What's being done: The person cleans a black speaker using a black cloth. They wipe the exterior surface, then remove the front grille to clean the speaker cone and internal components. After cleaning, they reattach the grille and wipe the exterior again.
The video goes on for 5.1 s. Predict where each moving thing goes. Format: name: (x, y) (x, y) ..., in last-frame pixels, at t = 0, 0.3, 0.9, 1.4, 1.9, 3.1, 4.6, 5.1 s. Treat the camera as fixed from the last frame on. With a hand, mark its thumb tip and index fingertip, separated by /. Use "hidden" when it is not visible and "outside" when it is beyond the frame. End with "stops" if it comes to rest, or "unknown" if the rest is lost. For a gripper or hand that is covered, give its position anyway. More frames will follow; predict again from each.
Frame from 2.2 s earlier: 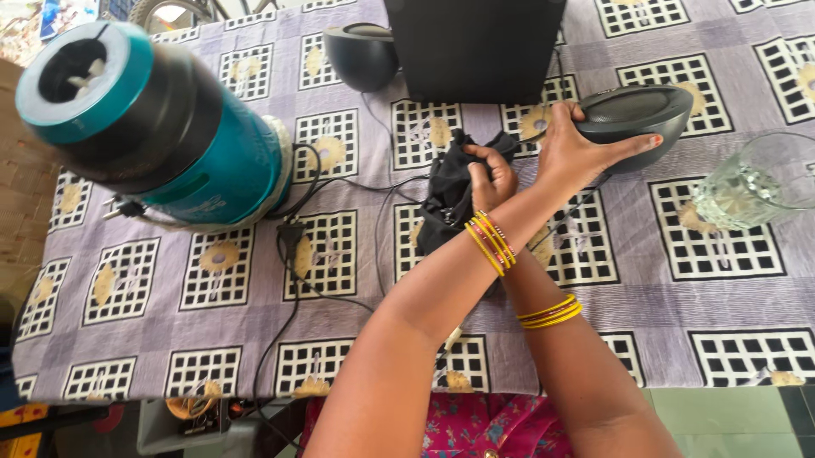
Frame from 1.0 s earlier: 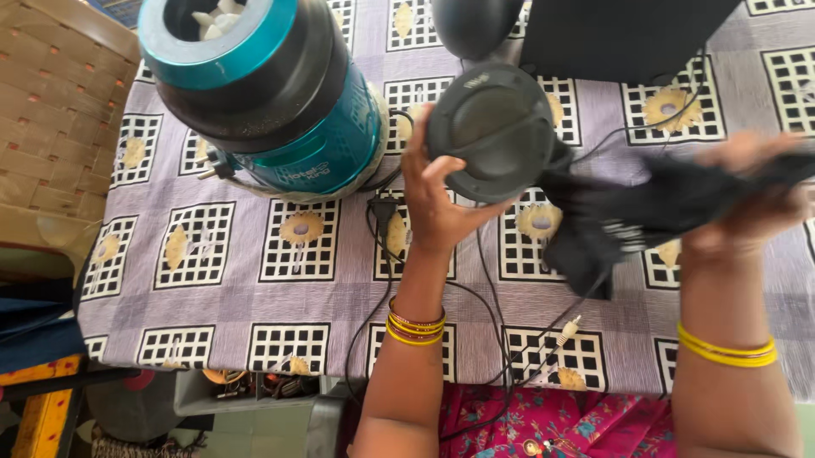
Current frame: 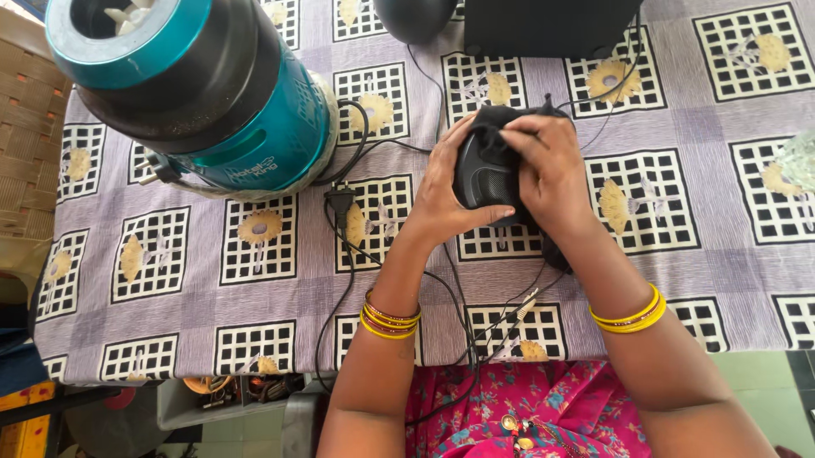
black cloth: (535, 165) (539, 188) (533, 186) (551, 198) (517, 141) (560, 206) (548, 164) (551, 157)
left hand: (511, 216)/(472, 121) (512, 222)/(479, 122) (513, 226)/(482, 125) (506, 225)/(477, 123) (504, 215)/(470, 121) (502, 213)/(464, 119) (506, 202)/(458, 114) (472, 174)/(455, 116)
right hand: (529, 158)/(506, 137) (542, 148)/(521, 132) (532, 156)/(509, 145) (557, 138)/(536, 133) (495, 176)/(478, 144) (554, 150)/(534, 132) (517, 180)/(495, 161) (500, 189)/(470, 164)

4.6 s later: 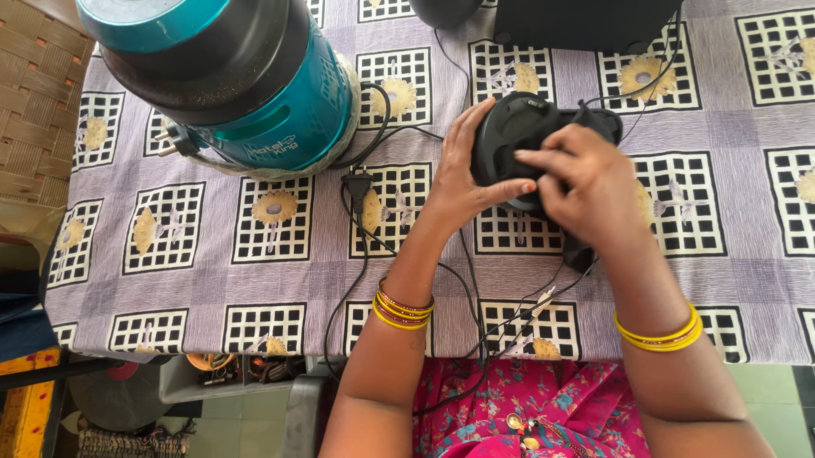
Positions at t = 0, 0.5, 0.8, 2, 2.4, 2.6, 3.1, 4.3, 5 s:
black cloth: (579, 159) (584, 152) (579, 150) (568, 181) (573, 177) (573, 173) (580, 157) (586, 158) (576, 184)
left hand: (532, 196)/(488, 102) (501, 164)/(486, 104) (484, 140)/(474, 100) (495, 142)/(483, 103) (494, 144)/(483, 105) (494, 144)/(482, 105) (497, 145)/(484, 105) stops
right hand: (546, 174)/(524, 153) (527, 183)/(499, 154) (533, 203)/(508, 186) (529, 168)/(527, 150) (525, 174)/(518, 163) (517, 180)/(512, 167) (516, 184)/(507, 174) (512, 190)/(508, 178) (525, 175)/(526, 165)

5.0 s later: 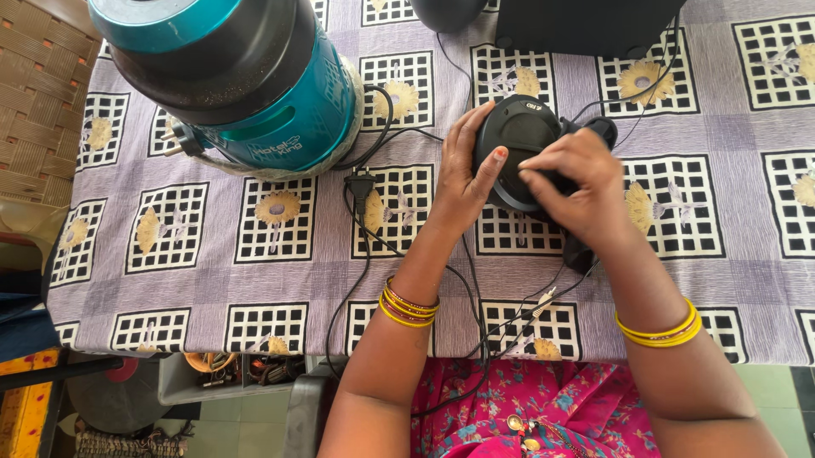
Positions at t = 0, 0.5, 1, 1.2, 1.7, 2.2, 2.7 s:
black cloth: (577, 184) (585, 159) (587, 159) (588, 159) (590, 160) (578, 193) (590, 212)
left hand: (503, 150)/(490, 108) (500, 149)/(487, 109) (504, 153)/(491, 109) (507, 155)/(495, 111) (506, 156)/(496, 110) (495, 146)/(484, 108) (478, 140)/(471, 107)
right hand: (527, 175)/(528, 166) (518, 190)/(511, 180) (514, 186)/(516, 174) (511, 193)/(511, 180) (512, 193)/(510, 181) (538, 157)/(543, 150) (560, 186)/(556, 177)

